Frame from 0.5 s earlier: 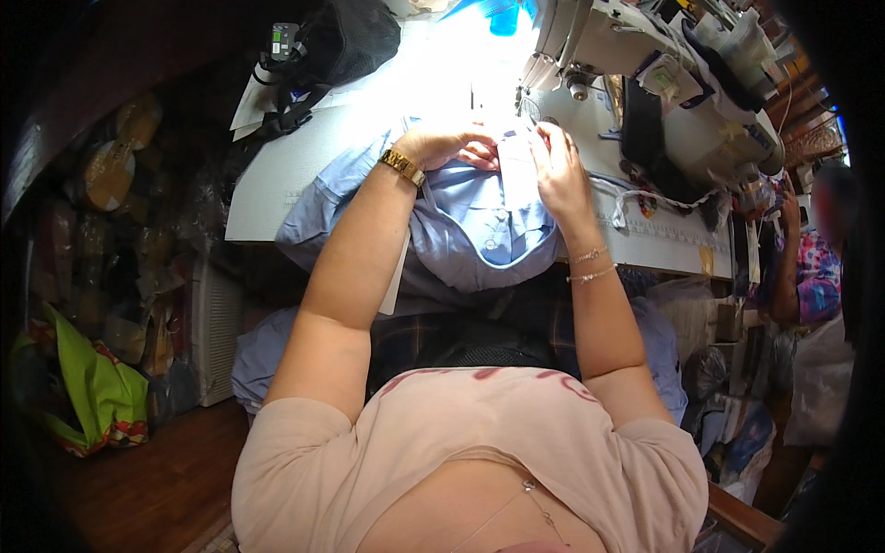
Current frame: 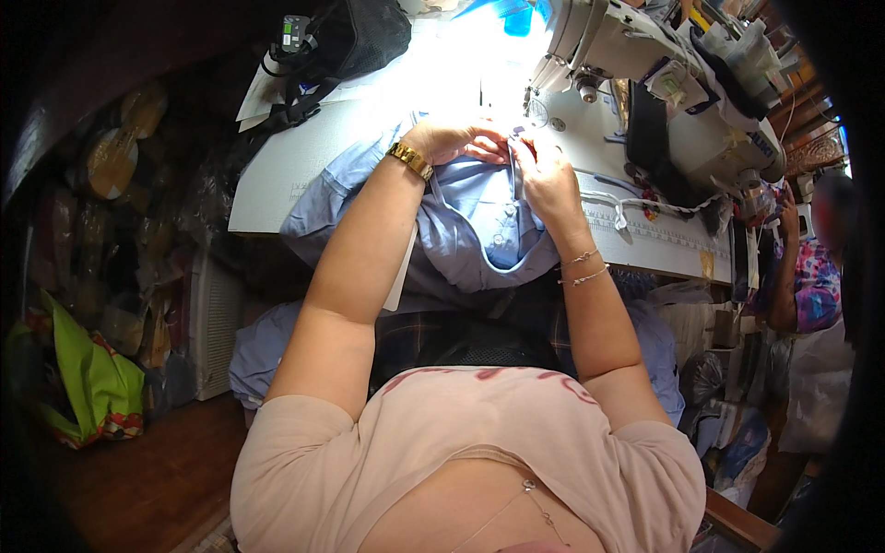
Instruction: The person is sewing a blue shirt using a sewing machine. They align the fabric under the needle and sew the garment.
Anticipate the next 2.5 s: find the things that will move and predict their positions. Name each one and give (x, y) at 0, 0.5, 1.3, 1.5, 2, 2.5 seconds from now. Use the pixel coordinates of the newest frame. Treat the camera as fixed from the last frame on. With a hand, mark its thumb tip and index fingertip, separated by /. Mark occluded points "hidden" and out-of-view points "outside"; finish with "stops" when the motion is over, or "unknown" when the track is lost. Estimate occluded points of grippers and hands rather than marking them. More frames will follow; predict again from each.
light blue button shirt: (449, 221) (453, 213) (453, 209) (448, 209) (433, 197) (436, 198)
narrow blue fabric strip: (514, 166) (575, 148) (660, 202) stops
left hand: (506, 130)/(509, 136) (497, 125)/(493, 121) (509, 104)/(506, 106) (493, 80)/(489, 82) (458, 78)/(453, 75) (460, 109)/(465, 95)
right hand: (518, 146)/(520, 139) (573, 156)/(580, 146) (542, 137)/(527, 124) (545, 133)/(544, 115) (532, 148)/(537, 142) (513, 204)/(519, 189)

